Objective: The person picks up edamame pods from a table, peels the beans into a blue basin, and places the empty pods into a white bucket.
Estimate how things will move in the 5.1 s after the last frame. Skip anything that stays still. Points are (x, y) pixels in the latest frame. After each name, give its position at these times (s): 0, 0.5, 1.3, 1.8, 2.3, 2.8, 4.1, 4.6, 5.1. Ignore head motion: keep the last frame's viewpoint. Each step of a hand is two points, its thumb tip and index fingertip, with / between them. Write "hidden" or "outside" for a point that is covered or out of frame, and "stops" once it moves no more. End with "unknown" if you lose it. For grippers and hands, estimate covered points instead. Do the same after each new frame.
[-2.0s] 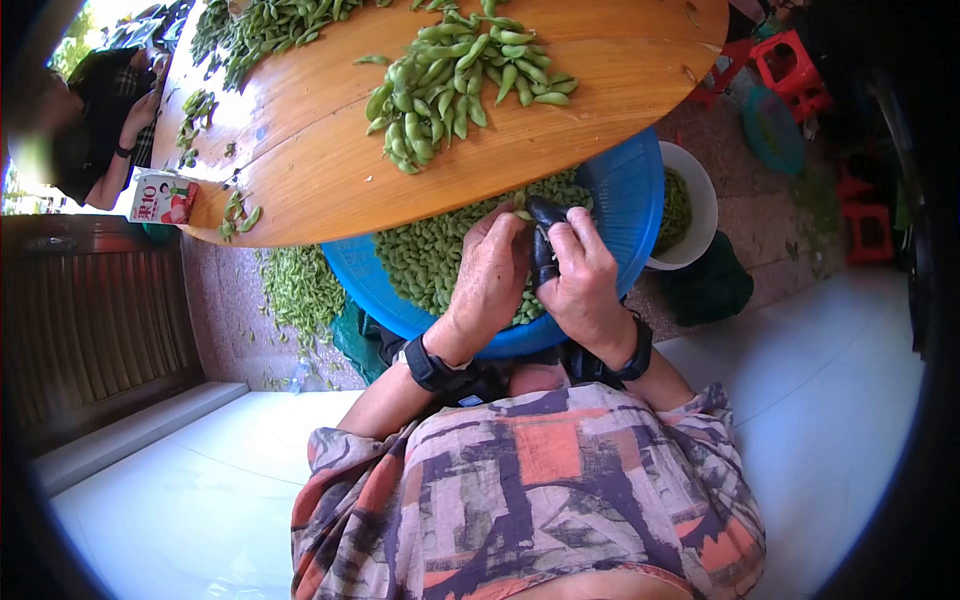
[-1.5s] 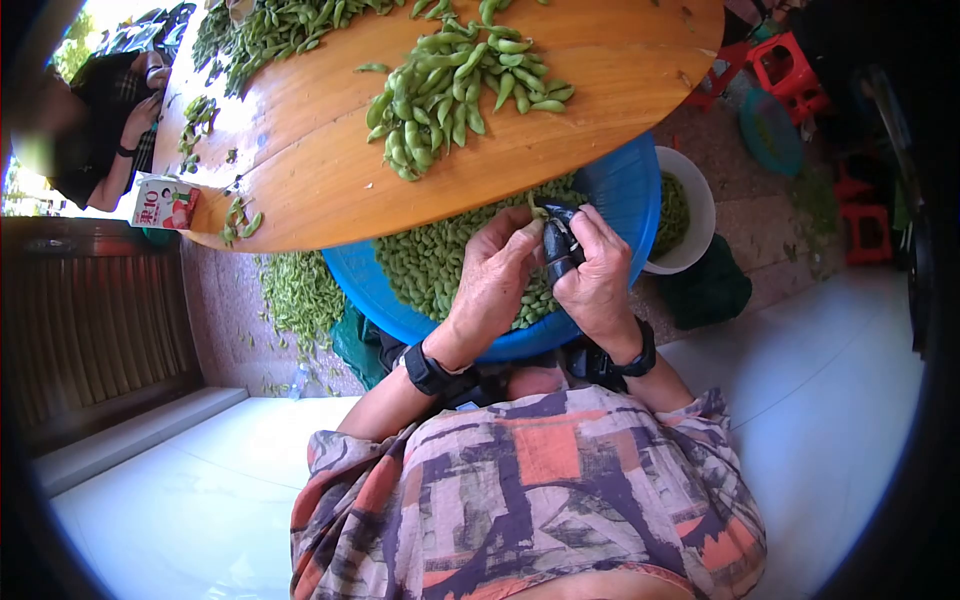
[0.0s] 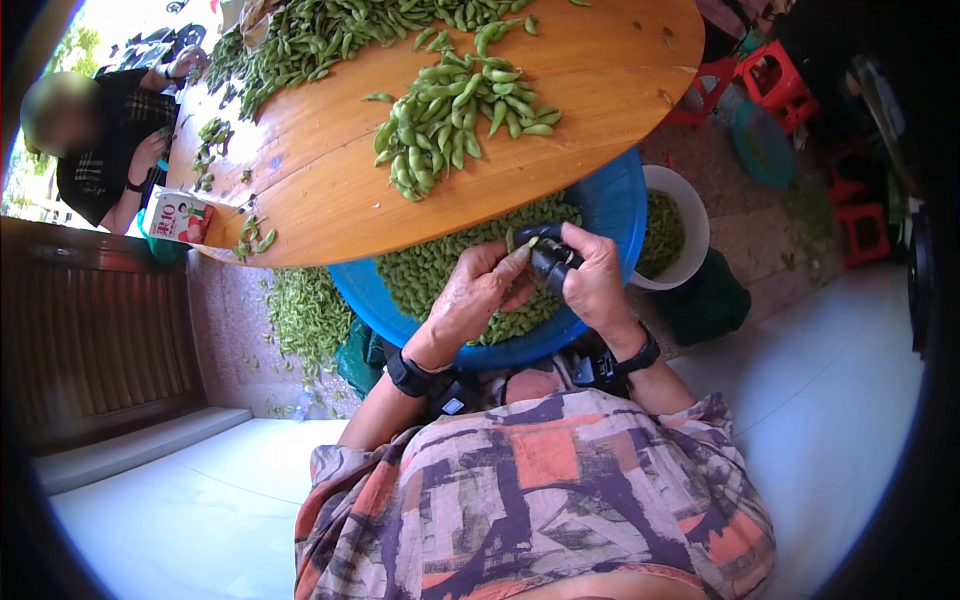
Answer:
green edamame pod: (523, 240) (534, 241) (594, 225) hidden hidden hidden hidden hidden hidden
green edamame pod: hidden hidden hidden hidden hidden (549, 213) (553, 254) (544, 240) (539, 225)
left hand: (529, 246)/(537, 279) (530, 259)/(540, 272) (532, 290)/(555, 275) (469, 120)/(463, 105) (441, 103)/(431, 96) (533, 243)/(533, 224) (559, 273)/(551, 243) (539, 246)/(554, 243) (534, 235)/(551, 238)
right hand: (539, 256)/(527, 237) (551, 255)/(537, 236) (642, 244)/(606, 210) (729, 231)/(731, 206) (684, 218)/(676, 197) (602, 226)/(564, 236) (574, 273)/(560, 271) (569, 274)/(563, 254) (561, 276)/(561, 240)

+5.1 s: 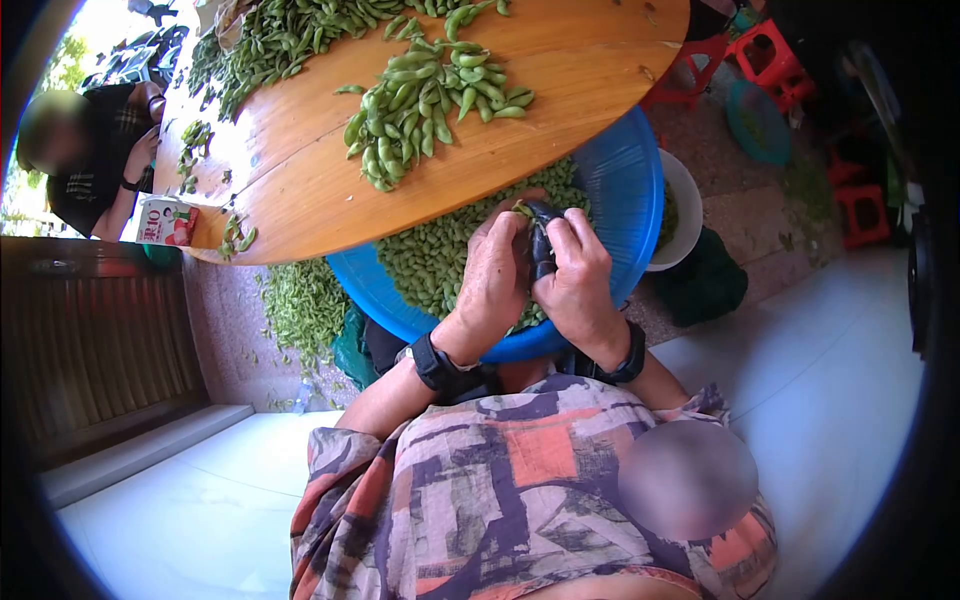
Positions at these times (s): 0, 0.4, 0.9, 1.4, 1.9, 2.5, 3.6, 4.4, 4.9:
green edamame pod: (521, 210) (517, 215) (536, 221) (662, 174) hidden hidden hidden hidden hidden
left hand: (516, 221)/(534, 223) (517, 223)/(528, 228) (530, 228)/(538, 243) (537, 265)/(547, 253) (461, 126)/(451, 116) (543, 248)/(536, 252) (516, 268)/(515, 275) (467, 111)/(486, 97) (513, 154)/(528, 137)
right hand: (545, 262)/(543, 225) (543, 254)/(541, 226) (559, 238)/(549, 245) (679, 209)/(672, 201) (668, 199)/(659, 182) (571, 256)/(561, 254) (561, 277)/(550, 262) (699, 220)/(698, 180) (599, 211)/(585, 181)

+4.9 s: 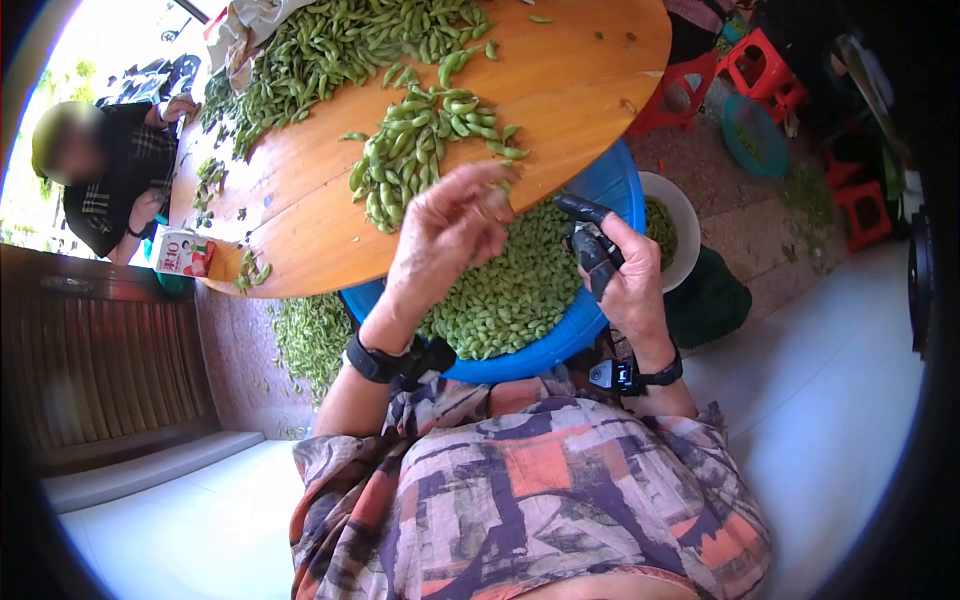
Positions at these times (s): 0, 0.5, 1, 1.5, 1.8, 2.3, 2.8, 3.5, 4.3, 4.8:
green edamame pod: (502, 186) (537, 248) (535, 251) (529, 261) (536, 274) (513, 265) (539, 270) (527, 280) stops
left hand: (497, 195)/(511, 179) (532, 257)/(525, 257) (528, 263)/(520, 263) (523, 270)/(505, 247) (528, 277)/(527, 260) (512, 271)/(517, 266) (536, 279)/(545, 283) (522, 281)/(525, 296) (525, 286)/(517, 290) (528, 287)/(515, 294)
right hand: (581, 241)/(567, 214) (576, 261)/(543, 229) (563, 257)/(533, 262) (556, 273)/(540, 282) (552, 284)/(545, 292) (617, 256)/(604, 252) (562, 266)/(552, 244) (540, 283)/(521, 258) (549, 293)/(531, 280) (562, 296)/(535, 285)

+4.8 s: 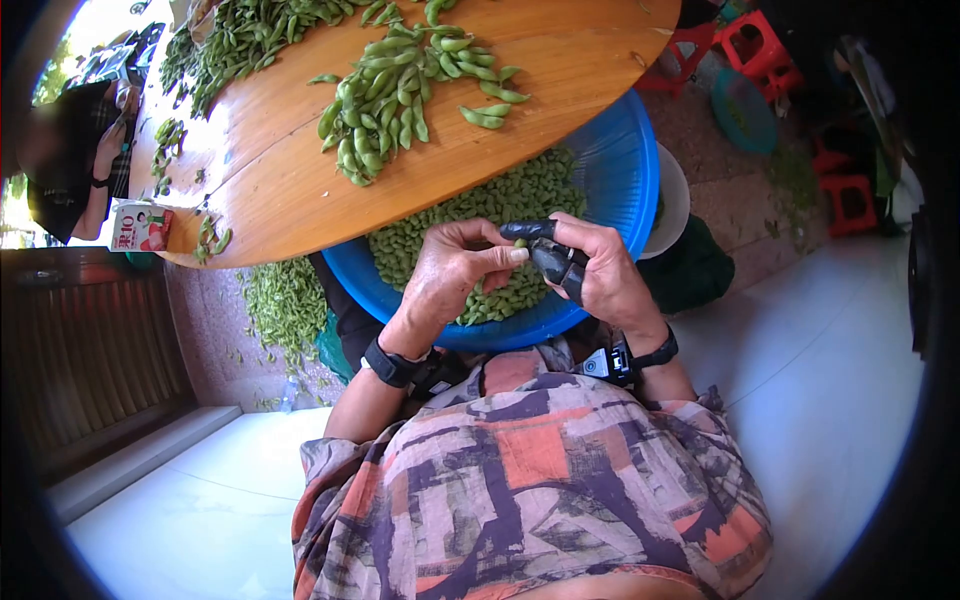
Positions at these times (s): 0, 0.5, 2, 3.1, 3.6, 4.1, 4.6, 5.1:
green edamame pod: (521, 244) (524, 252) (599, 186) hidden hidden hidden hidden hidden
green edamame pod: hidden hidden hidden (532, 231) (534, 239) (524, 230) (508, 223) (514, 222)
left hand: (523, 252)/(509, 259) (519, 255)/(512, 262) (514, 203)/(530, 167) (534, 244)/(518, 247) (537, 250)/(516, 252) (527, 238)/(525, 249) (506, 220)/(521, 244) (515, 231)/(525, 241)
right hand: (563, 263)/(533, 250) (562, 260)/(542, 257) (615, 207)/(606, 197) (614, 261)/(549, 246) (579, 246)/(545, 250) (556, 244)/(543, 243) (545, 258)/(540, 238) (548, 244)/(541, 221)

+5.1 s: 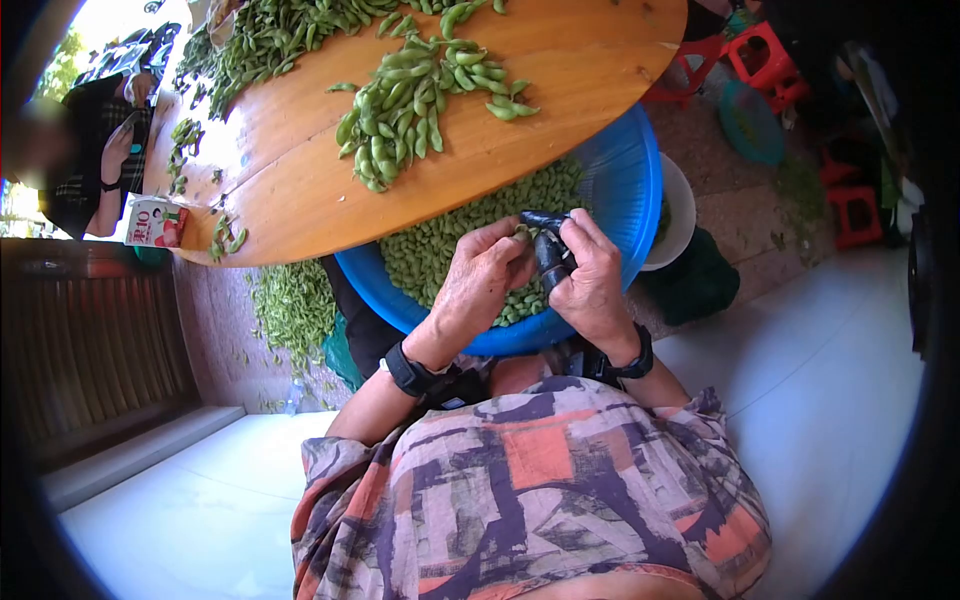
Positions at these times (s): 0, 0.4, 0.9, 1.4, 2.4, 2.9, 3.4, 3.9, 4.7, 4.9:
green edamame pod: (522, 231) (594, 200) hidden hidden hidden hidden hidden hidden hidden hidden
green edamame pod: hidden hidden hidden hidden hidden hidden (550, 204) (534, 244) (538, 235) (543, 241)
left hand: (523, 240)/(532, 249) (526, 247)/(547, 234) (492, 118)/(498, 106) (538, 237)/(516, 226) (516, 259)/(518, 241) (507, 108)/(525, 94) (548, 216)/(544, 207) (522, 248)/(520, 249) (526, 235)/(531, 258) (527, 242)/(533, 260)
right hand: (554, 252)/(547, 230) (623, 230)/(621, 232) (692, 208)/(693, 178) (569, 240)/(544, 226) (592, 241)/(581, 208) (723, 192)/(731, 170) (576, 234)/(559, 216) (563, 247)/(547, 259) stops

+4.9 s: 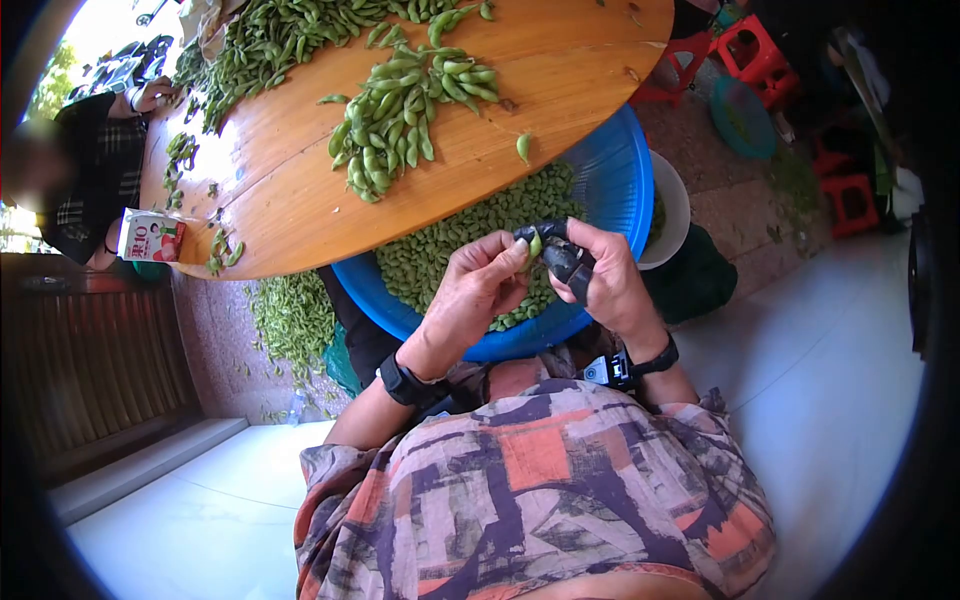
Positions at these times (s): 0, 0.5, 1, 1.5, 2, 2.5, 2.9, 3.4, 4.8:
green edamame pod: (535, 244) (535, 247) (538, 250) (522, 255) (538, 282) (516, 267) (519, 254) (512, 248) (512, 277)
left hand: (520, 246)/(526, 264) (525, 248)/(523, 263) (524, 249)/(516, 248) (520, 267)/(513, 265) (525, 287)/(512, 280) (512, 273)/(510, 262) (507, 250)/(509, 254) (508, 246)/(518, 242) (530, 291)/(506, 292)
right hand: (558, 255)/(544, 264) (561, 252)/(558, 274) (553, 259)/(549, 257) (542, 265)/(532, 259) (548, 268)/(526, 234) (532, 256)/(515, 223) (553, 245)/(518, 226) (539, 246)/(522, 231) (551, 295)/(525, 274)

